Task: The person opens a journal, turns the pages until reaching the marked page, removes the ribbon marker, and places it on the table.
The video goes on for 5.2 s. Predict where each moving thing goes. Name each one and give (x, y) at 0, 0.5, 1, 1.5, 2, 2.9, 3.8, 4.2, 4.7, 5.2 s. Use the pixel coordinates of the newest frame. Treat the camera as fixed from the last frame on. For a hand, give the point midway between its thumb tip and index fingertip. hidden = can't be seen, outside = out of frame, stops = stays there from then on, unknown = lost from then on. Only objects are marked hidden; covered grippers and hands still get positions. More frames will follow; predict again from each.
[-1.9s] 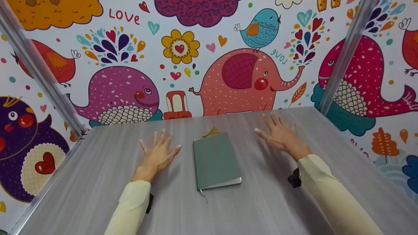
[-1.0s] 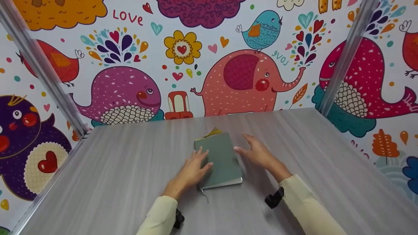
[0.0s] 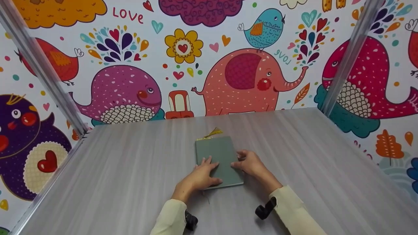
right hand: (234, 161) (235, 161) (235, 163) (235, 163) (236, 159) (235, 153) (232, 161) stops

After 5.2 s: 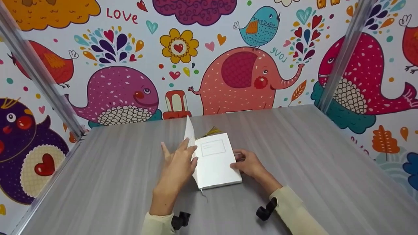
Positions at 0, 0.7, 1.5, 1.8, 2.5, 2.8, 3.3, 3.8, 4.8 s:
green hardcover journal: (211, 161) (198, 161) (198, 163) (198, 164) (197, 163) (197, 164) (197, 162) (199, 161) (202, 162)
left hand: (196, 156) (191, 166) (201, 172) (201, 173) (207, 177) (211, 179) (210, 175) (209, 162) (192, 162)
right hand: (232, 161) (232, 162) (233, 162) (233, 163) (232, 160) (231, 157) (230, 154) (230, 156) (228, 171)

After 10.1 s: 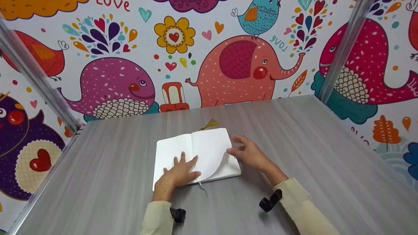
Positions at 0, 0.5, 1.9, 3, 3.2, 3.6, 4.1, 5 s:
right hand: (229, 146) (231, 149) (203, 157) (194, 194) (195, 195) (198, 197) unknown

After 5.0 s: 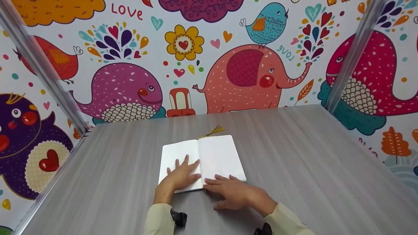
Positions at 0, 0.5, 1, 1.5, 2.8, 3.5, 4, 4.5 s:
right hand: (207, 199) (220, 187) (223, 179) (226, 179) (236, 158) (236, 157) (233, 158) (223, 150)

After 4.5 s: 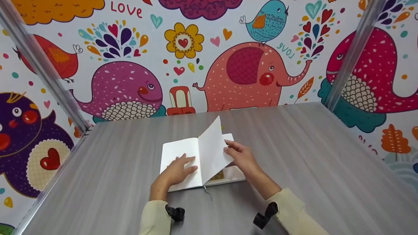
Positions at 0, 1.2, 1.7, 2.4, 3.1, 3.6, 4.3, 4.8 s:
left hand: (195, 165) (166, 149) (164, 150) (167, 154) (175, 157) (184, 168) unknown
right hand: (223, 148) (196, 166) (194, 173) (194, 186) (193, 193) unknown

